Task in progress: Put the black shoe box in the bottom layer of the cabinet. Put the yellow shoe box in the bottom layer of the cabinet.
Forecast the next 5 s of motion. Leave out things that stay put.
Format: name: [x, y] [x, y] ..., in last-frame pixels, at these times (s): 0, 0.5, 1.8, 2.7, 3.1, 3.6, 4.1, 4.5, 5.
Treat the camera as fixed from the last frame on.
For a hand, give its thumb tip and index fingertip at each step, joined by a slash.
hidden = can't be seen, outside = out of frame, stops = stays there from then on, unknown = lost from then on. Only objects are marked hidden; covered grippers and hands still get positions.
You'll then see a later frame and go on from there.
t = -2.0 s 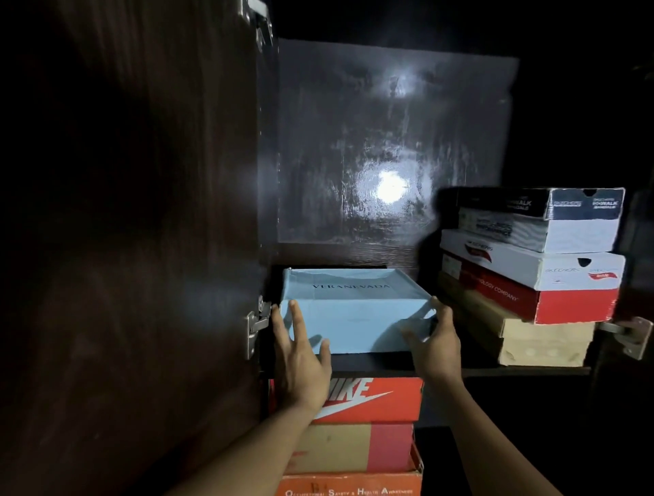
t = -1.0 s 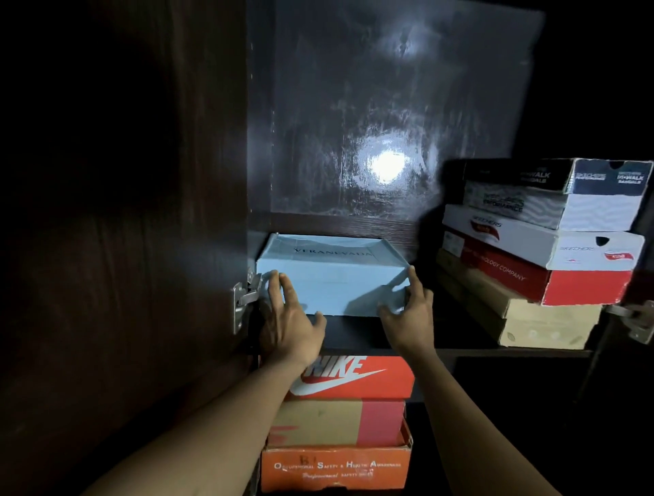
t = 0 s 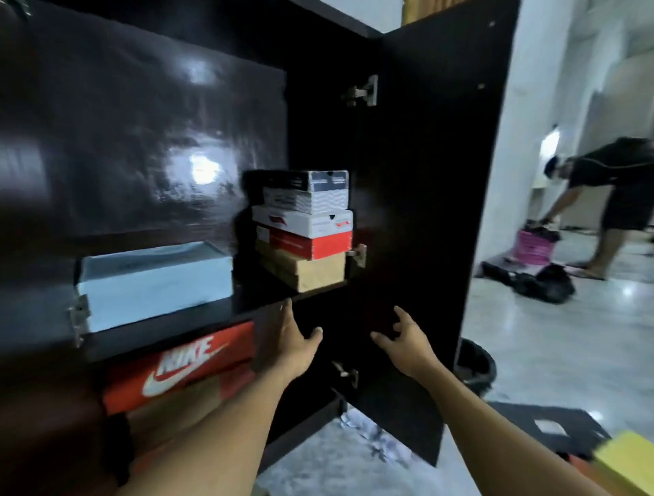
black patterned Foamies shoe box: hidden outside outside [290, 260] [214, 229] [178, 227] [166, 232] [164, 232] [157, 233]
left hand: [319, 326]/[285, 298] [544, 449]/[503, 390] outside [258, 299]/[216, 251] [190, 251]/[117, 221] [138, 249]/[82, 224] [158, 262]/[120, 240] [156, 258]/[115, 234] [221, 268]/[186, 243]
right hand: [371, 333]/[396, 305] outside outside [331, 296]/[367, 268] [265, 247]/[289, 230] [230, 239]/[253, 227] [213, 242]/[229, 222] [209, 251]/[228, 222] [271, 265]/[287, 240]

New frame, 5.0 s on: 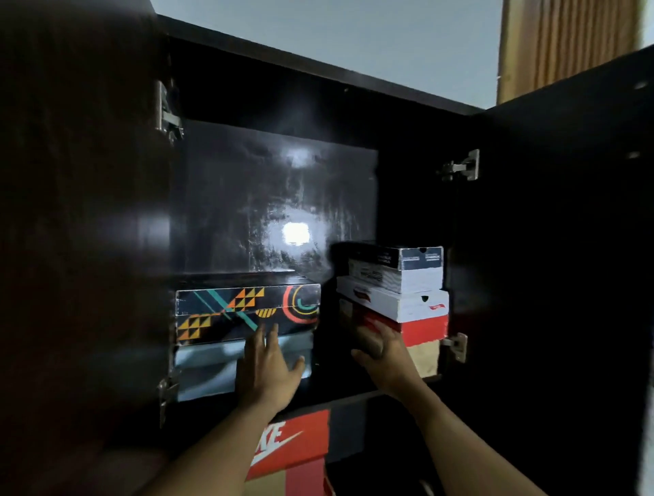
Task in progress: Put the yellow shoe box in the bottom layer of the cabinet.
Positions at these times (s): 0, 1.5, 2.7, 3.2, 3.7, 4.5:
yellow shoe box: hidden outside outside outside [435, 331] [292, 249]
left hand: [301, 352]/[272, 320] outside outside outside/[611, 351] [368, 350]/[300, 275] [245, 254]/[218, 240]

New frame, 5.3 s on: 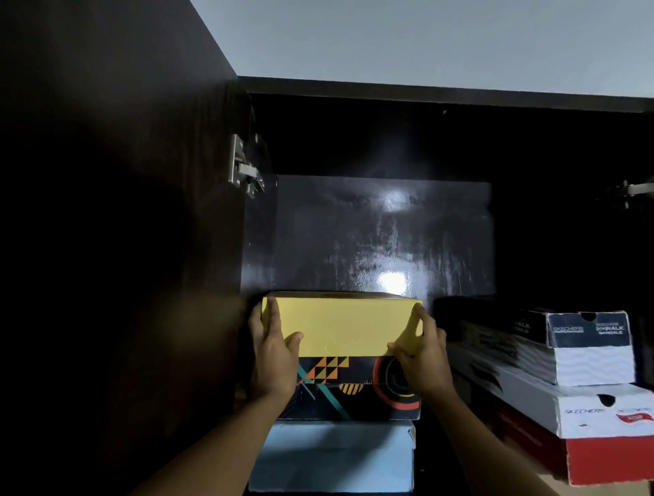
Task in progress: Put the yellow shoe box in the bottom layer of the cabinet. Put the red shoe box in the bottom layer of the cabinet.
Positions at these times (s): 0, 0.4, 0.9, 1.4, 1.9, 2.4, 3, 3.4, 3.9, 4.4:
left hand: [301, 329]/[269, 295] [295, 344]/[283, 317] [306, 357]/[289, 327] [445, 416]/[418, 361] unknown
right hand: [391, 347]/[416, 307] [386, 351]/[406, 314] [385, 358]/[400, 316] [522, 430]/[541, 375] unknown

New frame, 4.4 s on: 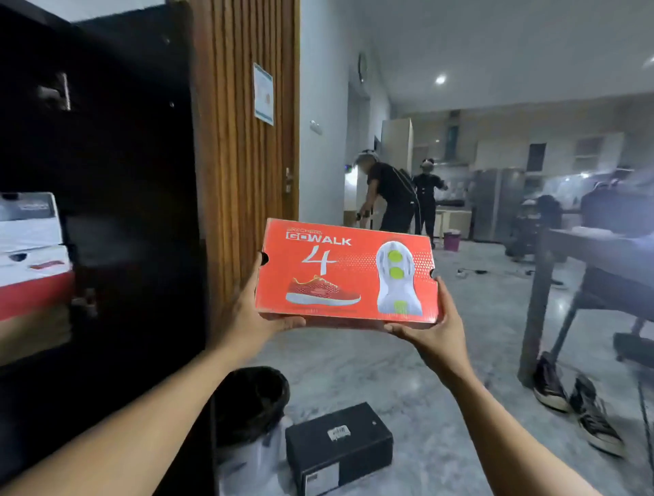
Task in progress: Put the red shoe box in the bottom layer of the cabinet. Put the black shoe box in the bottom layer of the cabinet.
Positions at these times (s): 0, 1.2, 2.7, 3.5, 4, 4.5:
red GoWalk shoe box: [347, 272] outside outside outside stops
right hand: [384, 331]/[422, 278] outside outside [72, 260]/[99, 225] [322, 339]/[338, 323] [367, 421]/[382, 411]

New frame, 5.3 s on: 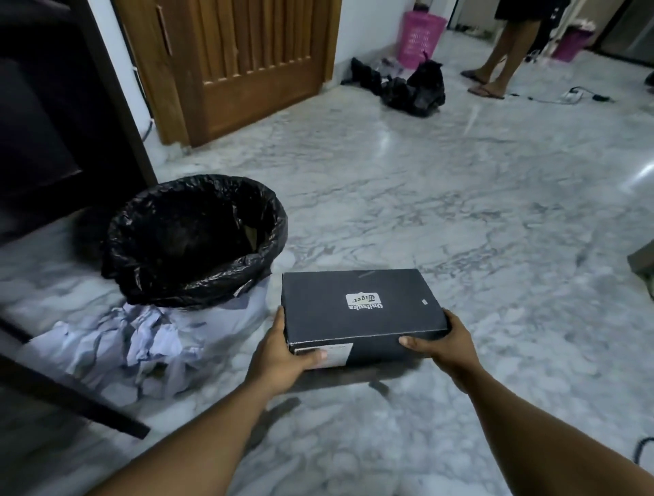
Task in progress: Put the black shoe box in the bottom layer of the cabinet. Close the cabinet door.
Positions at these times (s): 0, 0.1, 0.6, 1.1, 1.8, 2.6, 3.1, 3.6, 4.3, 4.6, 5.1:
black Onitsuka Tiger shoe box: [363, 315] [371, 317] [602, 49] hidden hidden hidden hidden hidden hidden hidden hidden
left hand: [328, 356]/[296, 304] [335, 348]/[303, 300] [496, 127]/outside unknown
right hand: [401, 345]/[422, 314] [409, 348]/[434, 317] outside unknown

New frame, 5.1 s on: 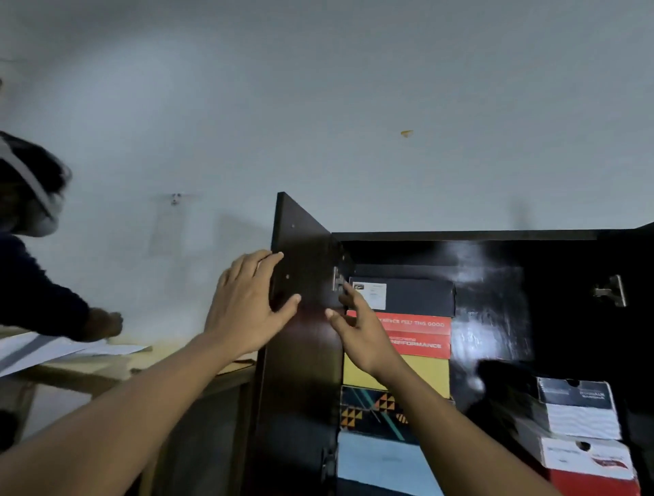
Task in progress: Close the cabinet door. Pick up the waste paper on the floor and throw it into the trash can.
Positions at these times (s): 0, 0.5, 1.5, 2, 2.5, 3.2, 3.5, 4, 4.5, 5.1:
dark wooden cabinet door: [298, 363] [310, 362] [402, 380] [429, 384] stops
dark wooden cabinet door: [639, 358] [639, 358] [639, 358] [639, 358] outside outside [591, 433] [543, 409] [537, 436] [537, 436]
left hand: [300, 294]/[281, 252] [295, 322]/[295, 276] [412, 396]/[426, 343] [435, 392]/[432, 344] outside outside [556, 372]/[538, 307] [476, 418]/[467, 363] [479, 424]/[465, 371] outside
right hand: [329, 312]/[341, 281] [320, 281]/[320, 265] [455, 373]/[459, 334] [479, 378]/[479, 339] outside outside [567, 426]/[574, 388] [513, 443]/[513, 379] [518, 437]/[517, 382] outside

